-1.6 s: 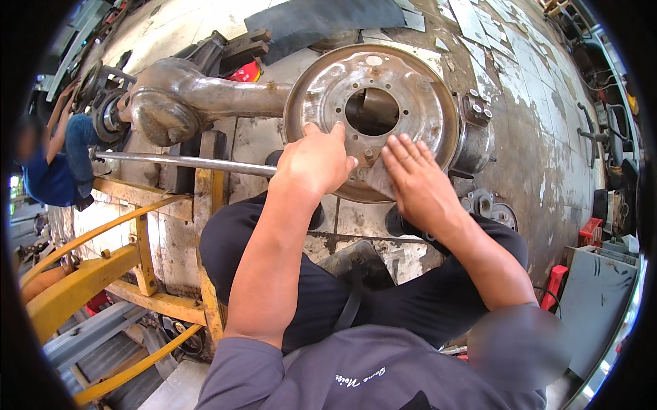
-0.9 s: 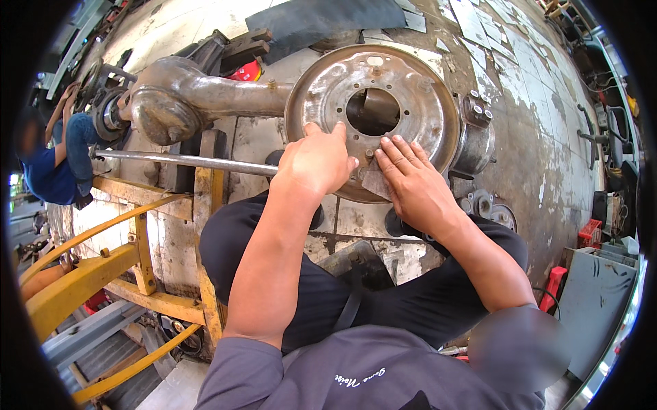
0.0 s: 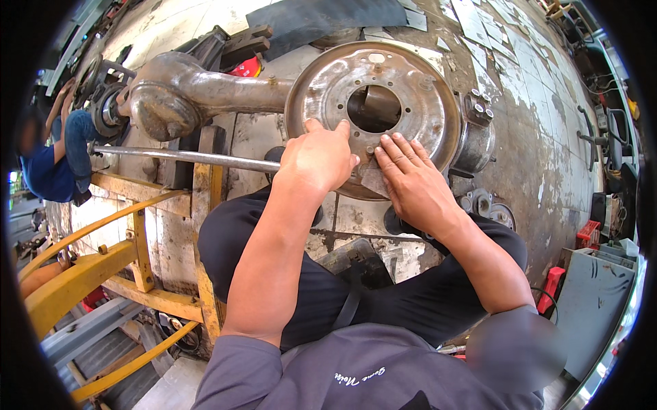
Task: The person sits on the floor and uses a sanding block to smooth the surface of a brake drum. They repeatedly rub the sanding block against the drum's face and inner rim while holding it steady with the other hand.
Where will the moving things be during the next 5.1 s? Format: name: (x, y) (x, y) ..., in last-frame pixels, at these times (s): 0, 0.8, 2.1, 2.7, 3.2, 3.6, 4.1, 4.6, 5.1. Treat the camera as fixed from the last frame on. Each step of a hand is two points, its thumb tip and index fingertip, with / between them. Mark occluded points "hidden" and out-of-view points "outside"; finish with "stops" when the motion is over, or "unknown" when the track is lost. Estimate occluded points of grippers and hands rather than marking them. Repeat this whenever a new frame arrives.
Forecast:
gray-brown piece of sandpaper: hidden hidden (378, 179) (383, 168) (375, 177) (395, 155) (381, 165) (377, 176) (388, 167)

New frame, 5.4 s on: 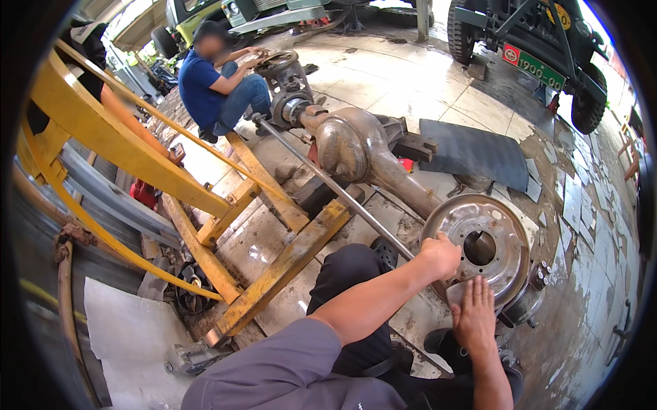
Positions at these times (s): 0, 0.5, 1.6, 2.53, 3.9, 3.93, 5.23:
gray-brown piece of sandpaper: (459, 293) (472, 287) (469, 287) (459, 288) (476, 273) (486, 270) (437, 275)
left hand: (450, 272)/(451, 250) (449, 271)/(450, 249) (449, 272)/(448, 249) (444, 269)/(447, 242) (452, 239)/(452, 225) (457, 235)/(455, 225) (442, 308)/(456, 295)
right hand: (455, 305)/(472, 282) (464, 302)/(481, 279) (459, 301)/(479, 277) (445, 303)/(471, 276) (474, 298)/(472, 294) (484, 289)/(481, 289) (497, 282)/(507, 264)

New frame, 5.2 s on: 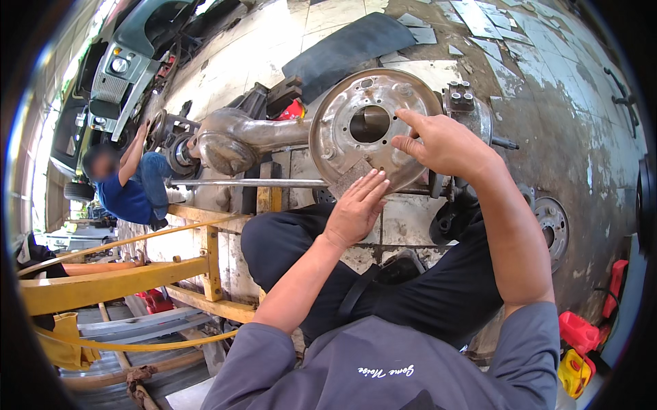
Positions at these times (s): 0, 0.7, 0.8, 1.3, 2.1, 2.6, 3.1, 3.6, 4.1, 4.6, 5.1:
gray-brown piece of sandpaper: (351, 179) (386, 185) (384, 185) (383, 189) (396, 188) (395, 186) (395, 177) (391, 176) (391, 183) (389, 181) (391, 187)
left hand: (385, 203)/(388, 182) (389, 207)/(393, 180) (388, 206)/(389, 175) (392, 209)/(387, 176) (400, 213)/(401, 175) (402, 211)/(397, 170) (403, 205)/(391, 163) (402, 200)/(386, 157) (394, 206)/(391, 168) (396, 211)/(385, 169) (398, 214)/(386, 173)
right hand: (397, 141)/(404, 116) (398, 147)/(402, 124) (401, 149)/(405, 126) (401, 150)/(404, 129) (394, 153)/(400, 137) (396, 155)/(403, 142) (393, 157)/(403, 145) (395, 157)/(404, 145) (395, 160)/(405, 149) stops

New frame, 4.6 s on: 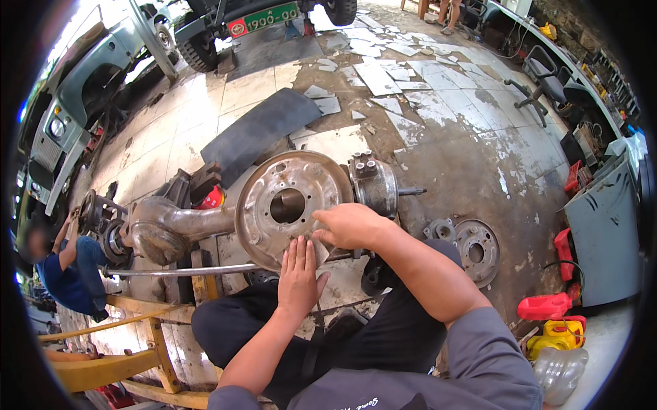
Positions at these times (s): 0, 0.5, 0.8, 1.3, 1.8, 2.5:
gray-brown piece of sandpaper: (313, 253) (317, 258) (313, 253) (314, 260) (292, 260) (285, 263)
left hand: (326, 278)/(307, 244) (329, 281)/(310, 247) (326, 274)/(306, 240) (324, 280)/(303, 247) (308, 272)/(280, 244) (328, 282)/(303, 249)

